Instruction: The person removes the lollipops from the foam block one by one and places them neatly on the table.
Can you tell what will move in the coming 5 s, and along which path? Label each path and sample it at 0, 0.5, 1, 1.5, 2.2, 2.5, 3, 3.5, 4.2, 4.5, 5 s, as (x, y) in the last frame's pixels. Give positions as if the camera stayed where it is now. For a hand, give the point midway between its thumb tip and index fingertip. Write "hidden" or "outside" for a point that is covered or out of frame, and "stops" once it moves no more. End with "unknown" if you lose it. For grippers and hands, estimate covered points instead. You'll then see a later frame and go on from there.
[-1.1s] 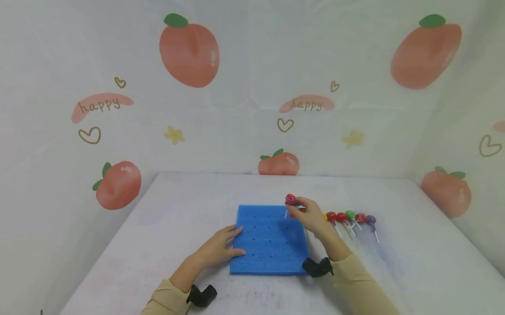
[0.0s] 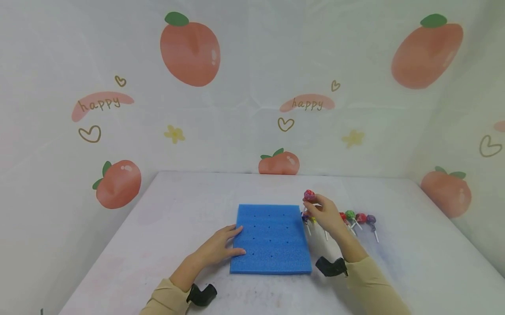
pink lollipop: (309, 196) (316, 197) (324, 196) (335, 195) (345, 195) (349, 195) (357, 196) (363, 197) (370, 202) (372, 203) (377, 206)
right hand: (303, 202) (311, 203) (320, 202) (331, 201) (343, 201) unknown

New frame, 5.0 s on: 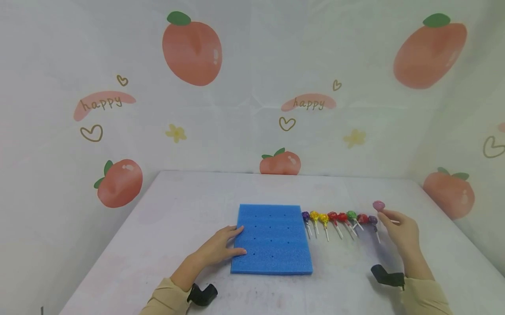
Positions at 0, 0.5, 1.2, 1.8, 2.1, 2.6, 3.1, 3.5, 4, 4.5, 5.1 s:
pink lollipop: (379, 207) (384, 210) (385, 214) (384, 219) (384, 220) (383, 220) (383, 222) (382, 222) (384, 221) (385, 222) hidden
right hand: (382, 214) (388, 218) (390, 222) (388, 227) stops

